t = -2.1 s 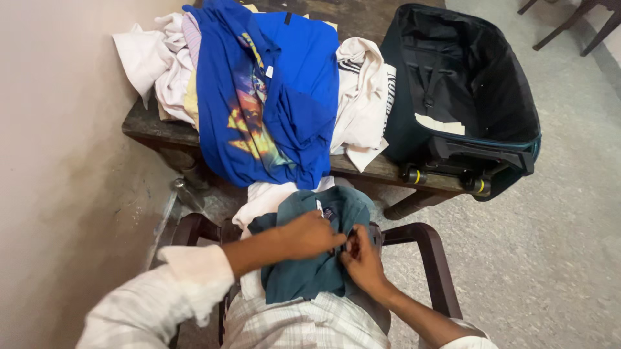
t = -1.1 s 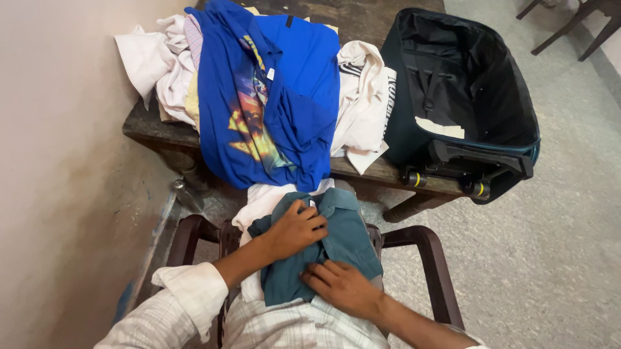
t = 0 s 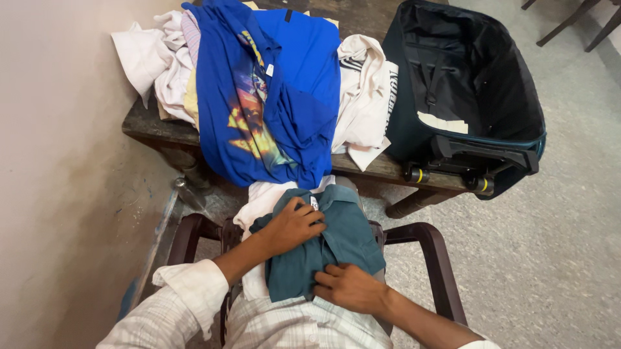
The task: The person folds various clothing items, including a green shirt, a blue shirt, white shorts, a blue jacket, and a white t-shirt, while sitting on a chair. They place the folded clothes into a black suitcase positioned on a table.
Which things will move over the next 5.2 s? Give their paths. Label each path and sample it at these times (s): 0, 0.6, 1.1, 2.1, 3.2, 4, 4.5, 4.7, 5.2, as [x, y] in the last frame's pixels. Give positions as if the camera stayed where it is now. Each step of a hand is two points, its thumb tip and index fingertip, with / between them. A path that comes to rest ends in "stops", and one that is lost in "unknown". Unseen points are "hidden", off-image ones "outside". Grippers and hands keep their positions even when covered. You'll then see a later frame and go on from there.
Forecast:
dark green collared shirt: [320, 244] [322, 245] [324, 238] [318, 234] [366, 194] [507, 68] [479, 55] [444, 70] [441, 71]
left hand: [314, 232]/[321, 227] [310, 232]/[318, 228] [308, 238]/[323, 223] [305, 246]/[284, 234] [335, 223]/[320, 179] [466, 93]/[447, 81] [445, 75]/[429, 50] [431, 108]/[430, 100] [433, 106]/[426, 104]
right hand: [328, 298]/[321, 291] [333, 296]/[324, 289] [342, 259]/[346, 256] [359, 240]/[369, 227] [375, 226]/[377, 211] [512, 89]/[530, 76] [482, 76]/[494, 71] [445, 117]/[459, 98] [449, 115]/[461, 88]

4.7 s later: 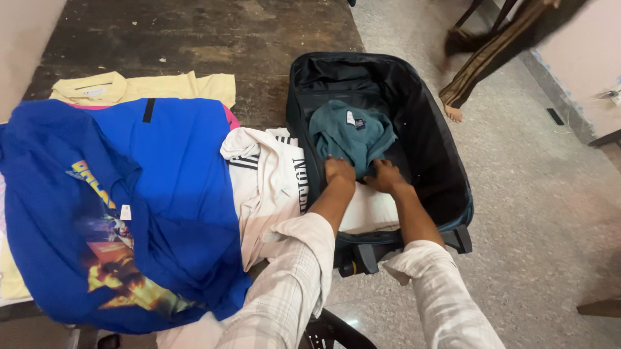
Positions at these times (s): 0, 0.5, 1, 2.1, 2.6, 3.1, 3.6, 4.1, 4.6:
blue graphic t-shirt: [105, 228] [105, 228] [105, 228] [105, 228] [105, 228] [105, 228] [105, 228] [140, 244] [252, 272]
white shorts: [189, 336] [189, 336] [189, 336] outside outside outside outside outside outside
left hand: [348, 176]/[346, 163] [351, 166]/[345, 163] [353, 175]/[342, 162] outside outside outside outside [2, 308]/outside [159, 326]/[153, 286]
right hand: [365, 183]/[375, 157] [367, 185]/[373, 153] [359, 180]/[370, 157] outside outside outside [138, 327]/[152, 308] [210, 256]/[200, 246] [294, 283]/[287, 265]

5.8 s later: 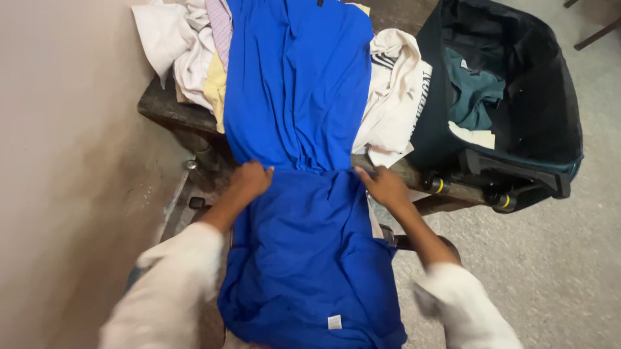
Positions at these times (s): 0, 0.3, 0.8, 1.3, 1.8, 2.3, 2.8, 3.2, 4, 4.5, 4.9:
blue graphic t-shirt: [310, 257] [317, 254] [325, 232] [317, 242] [317, 247] [315, 246] [323, 241] [331, 237] [320, 240] [311, 237] [314, 239]
white shorts: [322, 220] [322, 220] [322, 220] [322, 220] [322, 220] [354, 204] [387, 189] [449, 184] [317, 83] stops
left hand: [273, 173]/[259, 178] [284, 163]/[273, 168] [299, 193]/[286, 161] [279, 325]/[280, 316] [339, 194]/[331, 186] [347, 161]/[341, 155] [316, 186]/[307, 170] [308, 206]/[295, 188] [282, 297]/[278, 260] [272, 301]/[279, 277] [265, 300]/[274, 277]
right hand: [359, 173]/[372, 179] [403, 150]/[404, 151] [388, 187]/[406, 194] [396, 187]/[402, 184] [375, 199]/[372, 200] [341, 210]/[354, 190] [376, 189]/[371, 191] [492, 169]/[493, 171] [401, 171]/[402, 173] [396, 273]/[388, 255] [377, 296]/[373, 278]

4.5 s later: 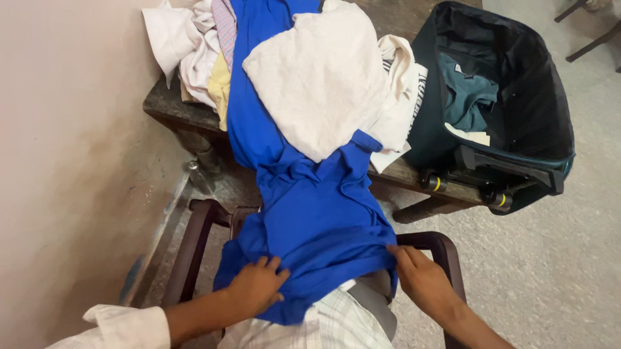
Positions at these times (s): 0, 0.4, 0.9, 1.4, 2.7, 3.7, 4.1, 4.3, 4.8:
blue graphic t-shirt: [315, 233] [318, 237] [316, 270] [308, 257] [317, 255] [319, 265] [337, 249] stops
white shorts: [315, 81] [315, 81] [315, 81] [315, 81] [315, 81] [315, 81] [332, 88] [340, 94] [359, 138]
left hand: [277, 294]/[284, 271] [270, 295]/[279, 274] [229, 338]/[234, 338] [296, 175]/[284, 167] [301, 166]/[298, 170] [267, 328]/[264, 325] [309, 148]/[304, 151] [325, 157]/[324, 158] [313, 168]/[310, 163]
right hand: [399, 267]/[390, 249] [380, 292]/[376, 274] [416, 321]/[414, 324] [361, 206]/[372, 201] [358, 177]/[356, 187] [366, 336]/[368, 329] [382, 323]/[379, 301] [381, 288]/[382, 269] [374, 214]/[367, 189]

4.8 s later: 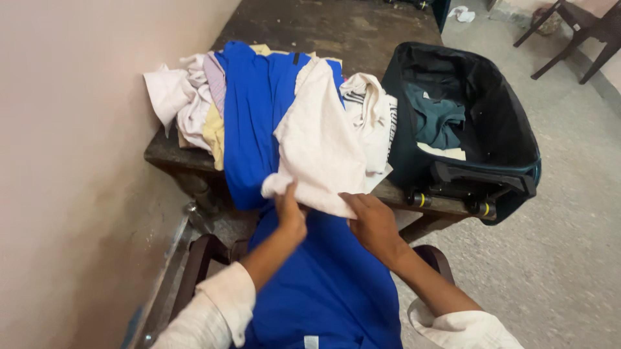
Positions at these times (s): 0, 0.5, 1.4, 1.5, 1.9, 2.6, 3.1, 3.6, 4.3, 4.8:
white shorts: [318, 145] [361, 230] [375, 93] [340, 147] [288, 270] [341, 298] [404, 64] [308, 256] [313, 256] [313, 236]
left hand: [296, 184]/[294, 181] [241, 163]/[264, 160] outside [267, 11]/[279, 24] [368, 235]/[376, 231] [262, 223]/[276, 208] [277, 50]/[282, 44] [267, 347]/[283, 330] [280, 230]/[269, 225] [276, 160]/[272, 150]
right hand: [352, 216]/[342, 194] [477, 183]/[483, 170] [490, 110]/[493, 101] [430, 219]/[433, 200] [343, 265]/[345, 195] [448, 291]/[435, 267] [481, 56]/[491, 45] [390, 336]/[377, 320] [346, 219]/[350, 214] [346, 158]/[356, 149]

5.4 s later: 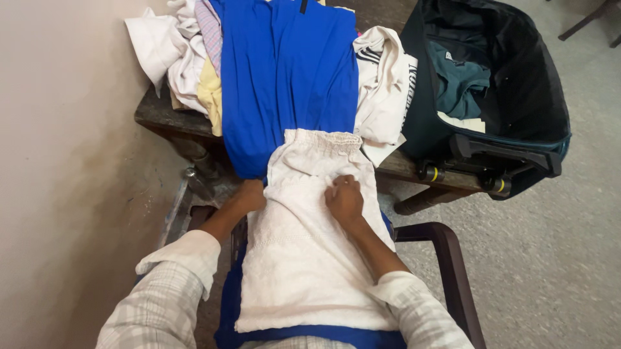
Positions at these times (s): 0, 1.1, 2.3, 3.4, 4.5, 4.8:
blue graphic t-shirt: [310, 334] [310, 334] [310, 334] [310, 334] [364, 336] [369, 342]
left hand: [260, 198]/[258, 191] [271, 202]/[261, 199] [330, 194]/[346, 187] [264, 335]/[284, 308] outside/[243, 322] [239, 342]/[241, 334]
right hand: [330, 189]/[337, 182] [359, 196]/[374, 183] [372, 239]/[384, 231] [382, 329]/[373, 306] outside/[412, 327] outside

